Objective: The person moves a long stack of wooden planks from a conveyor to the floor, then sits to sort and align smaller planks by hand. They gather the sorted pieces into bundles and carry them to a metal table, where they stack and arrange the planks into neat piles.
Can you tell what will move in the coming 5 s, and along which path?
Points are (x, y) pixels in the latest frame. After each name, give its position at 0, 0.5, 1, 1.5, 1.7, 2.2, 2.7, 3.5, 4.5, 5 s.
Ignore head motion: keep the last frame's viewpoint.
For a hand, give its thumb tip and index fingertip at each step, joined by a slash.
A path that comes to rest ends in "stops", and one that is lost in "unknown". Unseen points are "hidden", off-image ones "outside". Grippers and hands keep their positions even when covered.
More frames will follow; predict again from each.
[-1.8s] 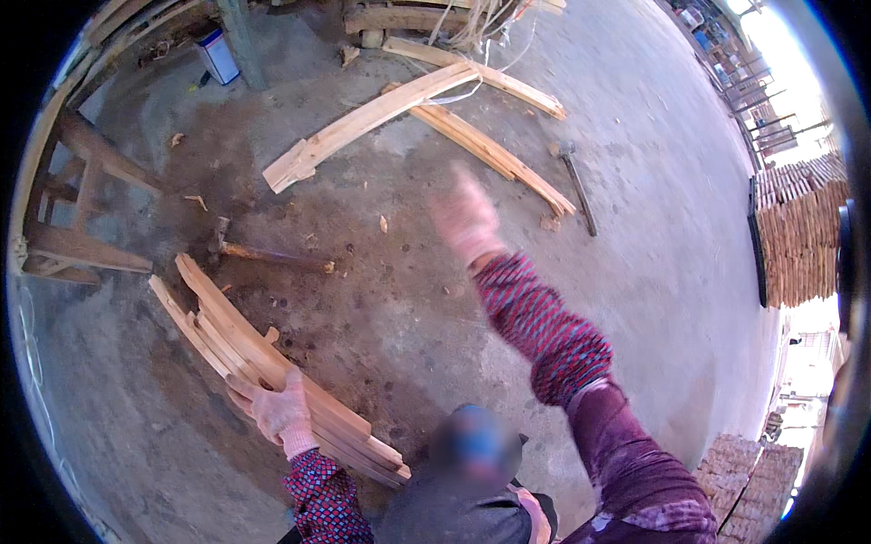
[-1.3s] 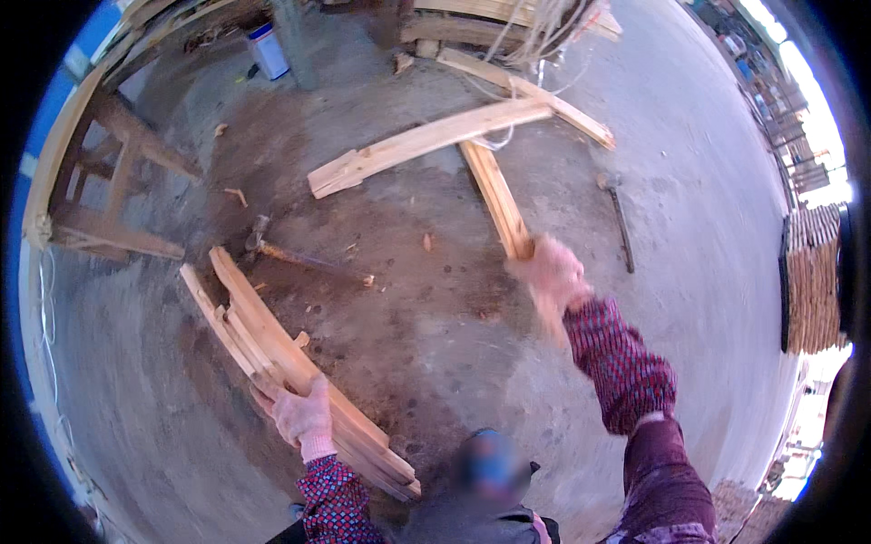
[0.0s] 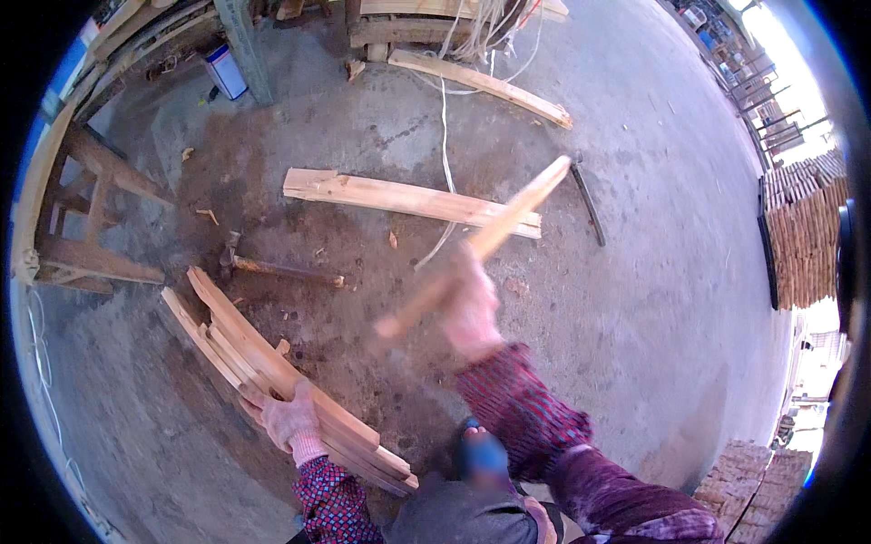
large bundle of wooden planks: (279, 388) (275, 384) (269, 400) (266, 396) (269, 396) (280, 393) (258, 429) stops
split wooden plank: (476, 248) (399, 172) stops
wooden plank with splintered end: (485, 83) (485, 83) (463, 75) (477, 84) (517, 127) (429, 315) (402, 319) (298, 390) (290, 410) (282, 423)
left hand: (298, 384)/(235, 389) (296, 388)/(235, 390) (294, 403)/(235, 398) (293, 399)/(234, 396) (301, 394)/(242, 399) (295, 378)/(234, 382) (266, 413)/(208, 421) (279, 415)/(223, 421) (272, 411)/(223, 425) (287, 414)/(225, 435)
right hand: (456, 253)/(449, 256) (454, 133)/(455, 124) (525, 110)/(535, 92) (529, 118)/(539, 112) (550, 161)/(555, 154) (422, 376)/(422, 368) (421, 311)/(386, 289) (298, 371)/(301, 382) (273, 399)/(291, 390) (301, 449)/(301, 431)

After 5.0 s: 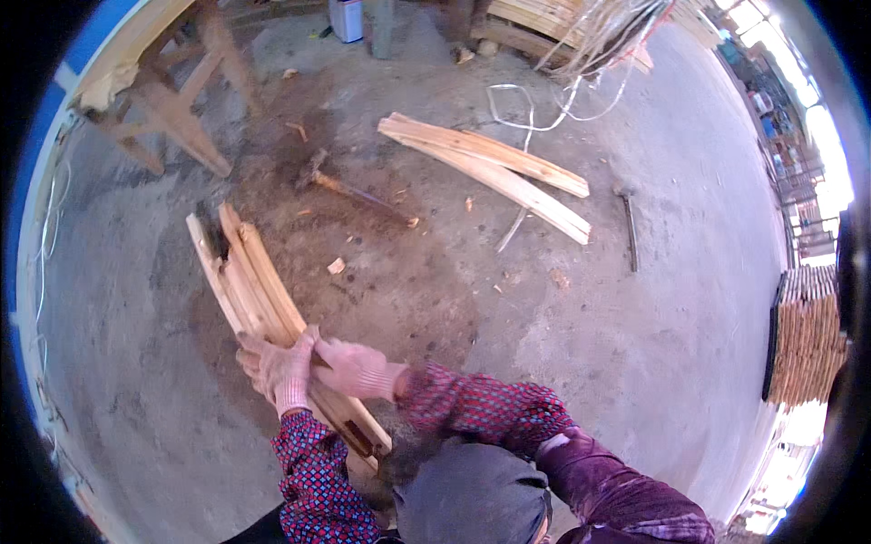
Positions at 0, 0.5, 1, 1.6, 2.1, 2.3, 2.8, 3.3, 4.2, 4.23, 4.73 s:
large bundle of wooden planks: (279, 343) (278, 336) (281, 335) (249, 297) (242, 292) (247, 290) (245, 288) (240, 293) (240, 298) (244, 294) (242, 291)
split wooden plank: (487, 150) (487, 149) (477, 163) (459, 189) (463, 201) stops
wide notched wooden plank: (497, 180) (483, 172) (471, 171) (463, 206) (473, 217) stops
curved wooden plank: hidden hidden outside outside outside outside outside outside (324, 66) (323, 61) (364, 119)
flat wooden plank: hidden hidden outside outside outside outside outside outside (265, 75) stops
left hand: (311, 336)/(236, 341) (307, 342)/(237, 334) (320, 344)/(247, 341) (281, 304)/(216, 301) (282, 308)/(221, 310) (288, 310)/(228, 313) (285, 310)/(226, 308) (283, 306)/(227, 307) (275, 304)/(212, 302) stops
right hand: (316, 372)/(320, 356) (524, 167)/(530, 146) (493, 200)/(505, 166) (463, 207)/(485, 186) outside outside outside outside (376, 152)/(386, 102) (367, 143)/(376, 95) (306, 120)/(322, 101)

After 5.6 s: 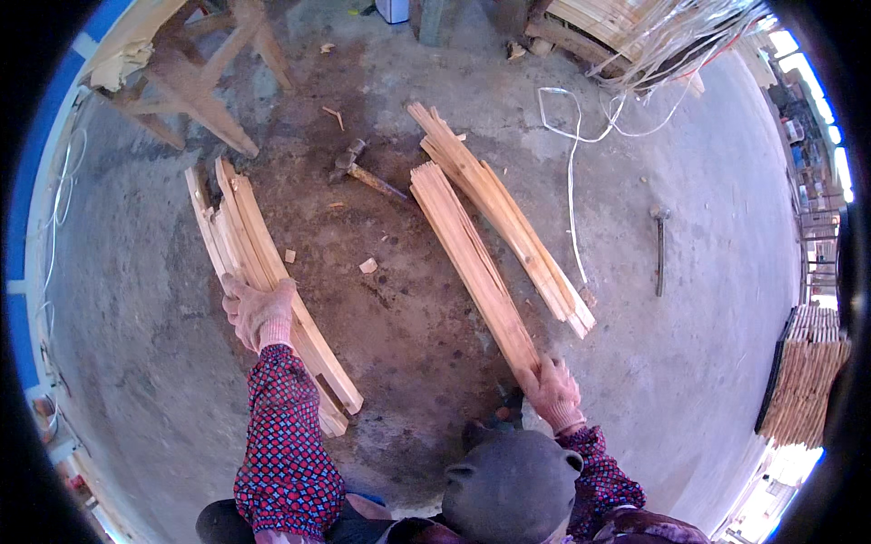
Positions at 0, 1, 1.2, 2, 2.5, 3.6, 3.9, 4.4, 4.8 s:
large bundle of wooden planks: (263, 292) (266, 291) (265, 291) (264, 291) (264, 293) (266, 290) (265, 291) (263, 293) (297, 308)
split wooden plank: (506, 215) (506, 215) (506, 215) (482, 203) (464, 206) (456, 203) (456, 203) (463, 214) hidden
wide notched wooden plank: (520, 228) (520, 228) (520, 228) (520, 228) (520, 228) (520, 228) (502, 209) (487, 214) hidden
curved wooden plank: (486, 265) (503, 240) (491, 239) hidden hidden hidden hidden hidden hidden
flat wooden plank: (474, 275) (491, 260) (477, 255) hidden hidden hidden hidden hidden hidden
small bundle of wooden planks: hidden (506, 235) (501, 235) (495, 234) (491, 235) (494, 236) (497, 232) (491, 237) (483, 242)
left hand: (282, 289)/(220, 281) (290, 291)/(226, 276) (290, 290)/(227, 275) (289, 291)/(225, 277) (289, 290)/(226, 277) (289, 292)/(227, 278) (288, 291)/(225, 278) (288, 291)/(225, 277) (329, 330)/(259, 307)
right hand: (521, 377)/(541, 351) (538, 298)/(553, 262) (526, 313)/(539, 284) (519, 253)/(527, 241) (501, 260)/(515, 242) (465, 191)/(469, 165) (510, 231)/(522, 217) (488, 247)/(510, 219) (494, 296)/(530, 246)

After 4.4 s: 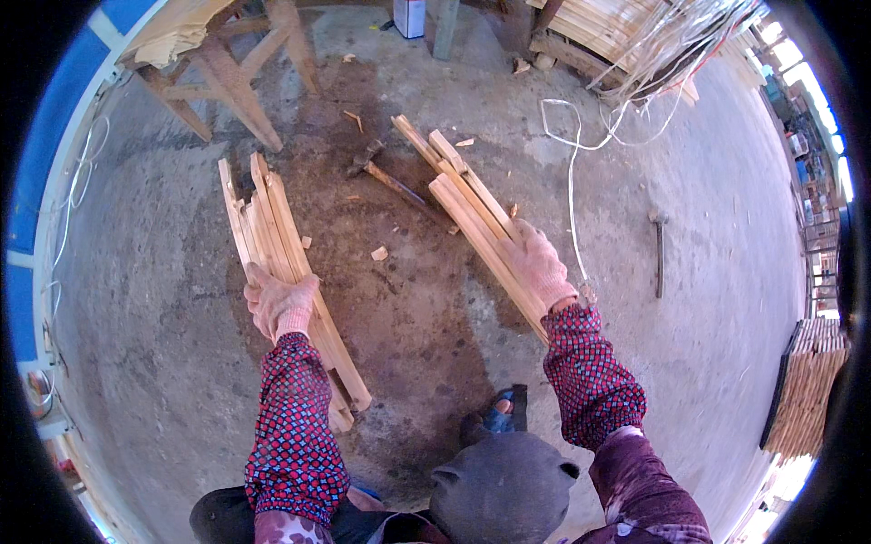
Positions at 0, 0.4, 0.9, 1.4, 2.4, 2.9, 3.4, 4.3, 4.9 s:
large bundle of wooden planks: (284, 286) (318, 300) (333, 305) (330, 314) hidden hidden (802, 119) (775, 74) (770, 72)
small bundle of wooden planks: (504, 238) (496, 243) (498, 262) (498, 261) (711, 477) (799, 363) (793, 229) (787, 143) (782, 126)
left hand: (309, 285)/(247, 268) (348, 323)/(280, 298) (373, 340)/(303, 319) (363, 337)/(299, 310) unknown
right hand: (501, 247)/(521, 223) (506, 293)/(539, 247) (512, 325)/(548, 282) (511, 319)/(542, 277) (713, 494)/(705, 488) (810, 372)/(790, 389) (800, 234)/(792, 251) (789, 145)/(789, 155) (784, 130)/(785, 135)

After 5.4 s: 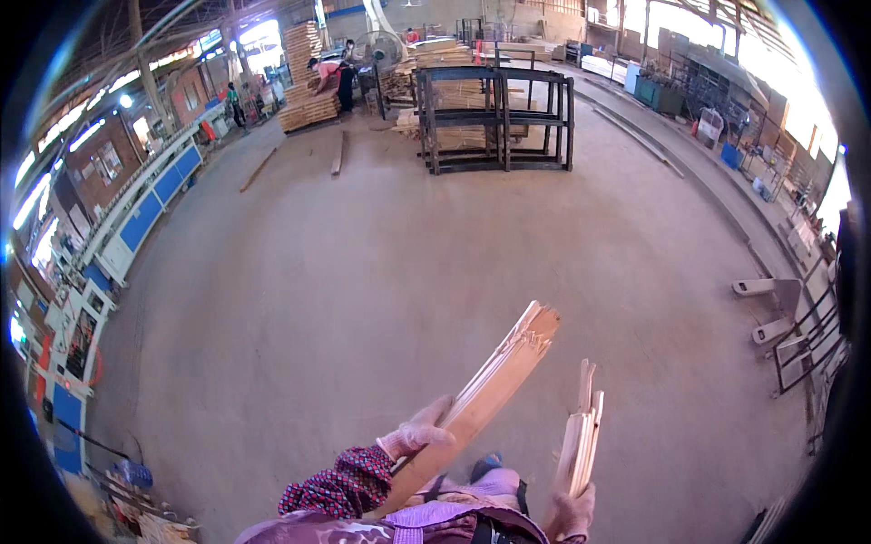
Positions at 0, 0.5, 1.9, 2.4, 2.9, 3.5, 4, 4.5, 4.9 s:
large bundle of wooden planks: (463, 415) (522, 289) (612, 149) (612, 131) (599, 117) (582, 100) (573, 93) (556, 89) (540, 79)
small bundle of wooden planks: (577, 456) (626, 319) (661, 183) (651, 147) (632, 122) (611, 106) (600, 100) (579, 88) (556, 77)
left hand: (447, 447)/(451, 407) (521, 294)/(517, 291) (613, 149)/(603, 148) (614, 131)/(602, 129) (601, 116)/(590, 116) (588, 102)/(574, 100) (577, 93)/(565, 92) (560, 89)/(550, 89) (545, 79)/(536, 80)
right hand: (551, 503)/(574, 493) (620, 343)/(646, 334) (658, 188)/(671, 190) (652, 150)/(660, 152) (634, 125)/(642, 126) (615, 109)/(620, 109) (603, 102)/(608, 102) (581, 88)/(584, 89) (558, 77)/(561, 78)

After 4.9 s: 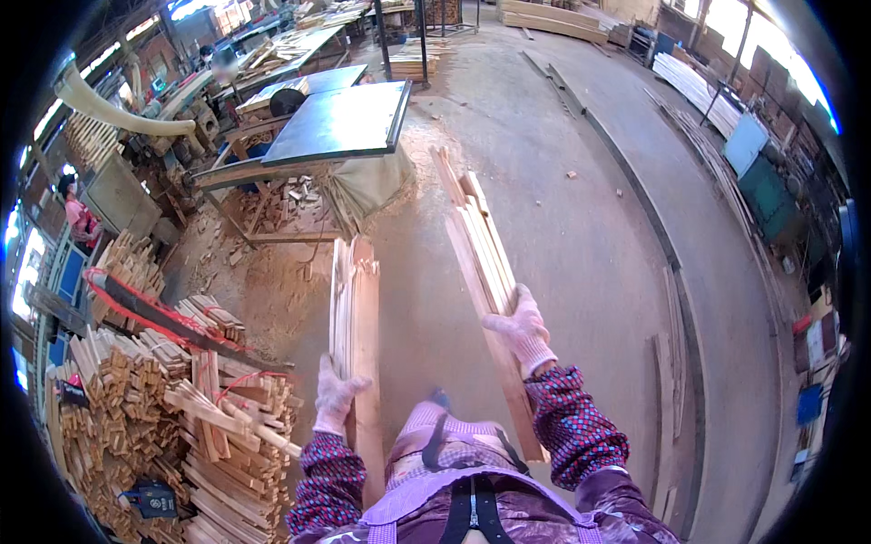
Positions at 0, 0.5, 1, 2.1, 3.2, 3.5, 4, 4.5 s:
large bundle of wooden planks: (357, 356) (358, 180) (361, 114) (377, 110) (375, 111) (377, 114) (378, 112) (386, 119)
small bundle of wooden planks: (493, 292) (423, 159) (393, 126) (402, 120) (401, 110) (404, 106) (406, 89) (406, 89)
left hand: (370, 381)/(335, 353) (372, 192)/(330, 181) (374, 122)/(339, 116) (382, 117)/(357, 108) (383, 112)/(357, 114) (382, 113)/(360, 116) (383, 115)/(360, 112) (385, 120)/(362, 121)
right hand: (490, 322)/(524, 289) (413, 151)/(431, 150) (384, 115)/(403, 119) (389, 120)/(410, 122) (405, 107)/(412, 117) (406, 107)/(410, 112) (404, 88)/(409, 96) (361, 88)/(367, 92)

